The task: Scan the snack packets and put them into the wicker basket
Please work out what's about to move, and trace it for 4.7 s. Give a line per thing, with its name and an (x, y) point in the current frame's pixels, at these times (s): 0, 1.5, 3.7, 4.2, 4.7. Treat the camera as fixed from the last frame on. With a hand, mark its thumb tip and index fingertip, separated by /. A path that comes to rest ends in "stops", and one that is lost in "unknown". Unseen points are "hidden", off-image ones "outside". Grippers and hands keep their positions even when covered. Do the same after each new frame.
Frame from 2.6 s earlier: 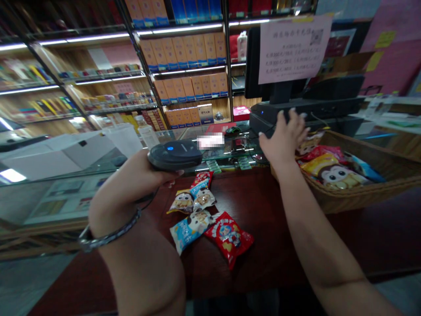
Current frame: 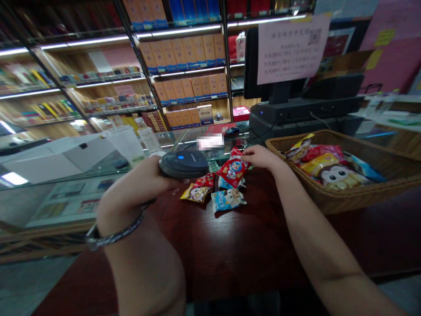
large red snack packet: (234, 169) (249, 168) (328, 143) stops
light blue snack packet: (230, 183) (230, 183) (227, 180) (235, 163) (240, 155)
right hand: (238, 159)/(242, 162) (254, 148)/(260, 155) (231, 189)/(225, 174) (234, 157)/(230, 161) (239, 153)/(239, 150)

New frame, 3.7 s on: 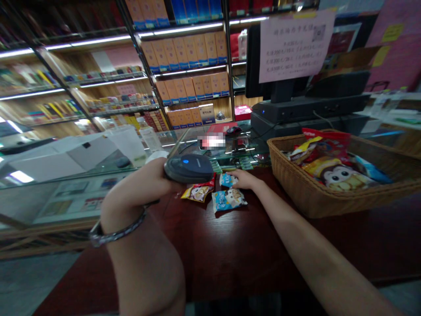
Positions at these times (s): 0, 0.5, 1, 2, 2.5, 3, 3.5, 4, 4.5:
handheld barcode scanner: (189, 169) (187, 164) (186, 160) (182, 158) (182, 158) (183, 154) (178, 150) (179, 151) (184, 152)
light blue snack packet: (228, 180) (236, 162) (241, 155) (243, 149) (244, 146) (244, 143) (292, 131) (322, 144) (322, 144)
light blue snack packet: (229, 200) (229, 200) (229, 200) (229, 200) (229, 200) (229, 200) (229, 200) (229, 200) (220, 202)
right hand: (233, 189)/(226, 174) (235, 157)/(231, 160) (241, 152)/(240, 150) unknown

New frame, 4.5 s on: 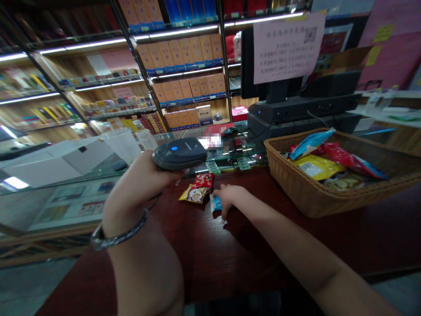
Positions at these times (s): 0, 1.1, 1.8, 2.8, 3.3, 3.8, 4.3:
light blue snack packet: (217, 203) (199, 219) (229, 164) (318, 121) (294, 140) stops
small red snack packet: (204, 180) (204, 180) (204, 180) (204, 180) (204, 180) (208, 180) (222, 176)
left hand: (188, 172)/(190, 157) (183, 173)/(179, 170) (187, 174)/(187, 166) (186, 177)/(189, 165) (183, 176)/(184, 168) (180, 176)/(175, 177) (180, 176)/(173, 179)
right hand: (226, 222)/(212, 196) (204, 229)/(193, 213) (230, 164)/(222, 151) (273, 129)/(294, 106) (202, 198)/(200, 173) (206, 209)/(212, 194) (229, 165)/(226, 163)

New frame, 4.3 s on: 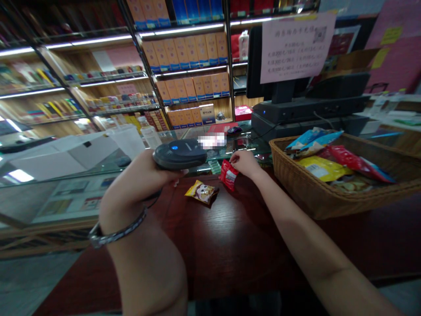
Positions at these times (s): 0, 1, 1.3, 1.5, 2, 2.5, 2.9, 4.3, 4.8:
handheld barcode scanner: (180, 154) (188, 159) (191, 159) (190, 159) (189, 159) (180, 154) (181, 154) (180, 153) (183, 156)
small red snack packet: (228, 175) (233, 171) (236, 153) (237, 153) (311, 137) (293, 143) stops
yellow and brown snack packet: (202, 192) (202, 192) (202, 192) (202, 192) (202, 192) (198, 190) (211, 174) (369, 92) (317, 140)
left hand: (186, 173)/(179, 176) (191, 177)/(192, 170) (192, 177)/(191, 173) (191, 178)/(193, 172) (194, 178)/(195, 169) (188, 172)/(186, 164) (187, 173)/(183, 171) (185, 172)/(181, 171) (186, 173)/(185, 166)
right hand: (232, 165)/(229, 163) (233, 165)/(234, 163) (238, 146)/(240, 144) (239, 144)/(240, 143) (273, 145)/(281, 137) (196, 214)/(195, 187) (220, 170)/(215, 167) (395, 103)/(402, 71) (313, 145)/(317, 150)

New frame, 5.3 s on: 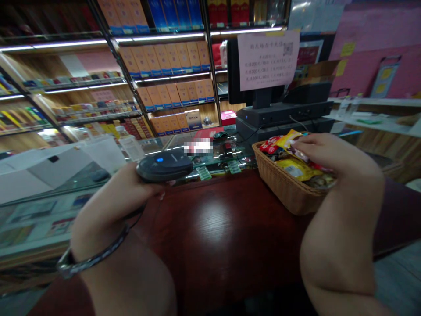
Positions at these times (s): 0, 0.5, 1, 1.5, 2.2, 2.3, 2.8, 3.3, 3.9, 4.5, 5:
handheld barcode scanner: (164, 167) (160, 169) (146, 169) (185, 177) (209, 205) stops
yellow and brown snack packet: (292, 143) (302, 148) stops
left hand: (170, 185)/(172, 173) (164, 181)/(167, 172) (157, 181)/(159, 175) (184, 188)/(188, 183) (203, 213)/(204, 212) (204, 214)/(204, 213) (204, 213)/(204, 213) (204, 214)/(205, 213) (203, 214)/(202, 214) stops
right hand: (293, 144)/(294, 149) (247, 143)/(261, 152) (221, 168)/(227, 173) (225, 160)/(227, 159) (220, 157)/(232, 150) (220, 156)/(232, 149) (220, 155)/(232, 149) (233, 147)/(231, 152) (237, 146)/(230, 150) (239, 143)/(231, 150) (236, 146)/(231, 153)

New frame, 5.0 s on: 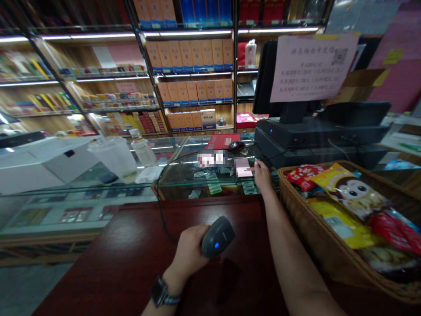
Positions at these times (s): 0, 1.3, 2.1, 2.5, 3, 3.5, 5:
right hand: (256, 163)/(248, 169) (253, 153)/(247, 157) (253, 155)/(247, 159) (252, 155)/(247, 156) (248, 156)/(245, 157) (257, 161)/(249, 162) (261, 160)/(253, 161)

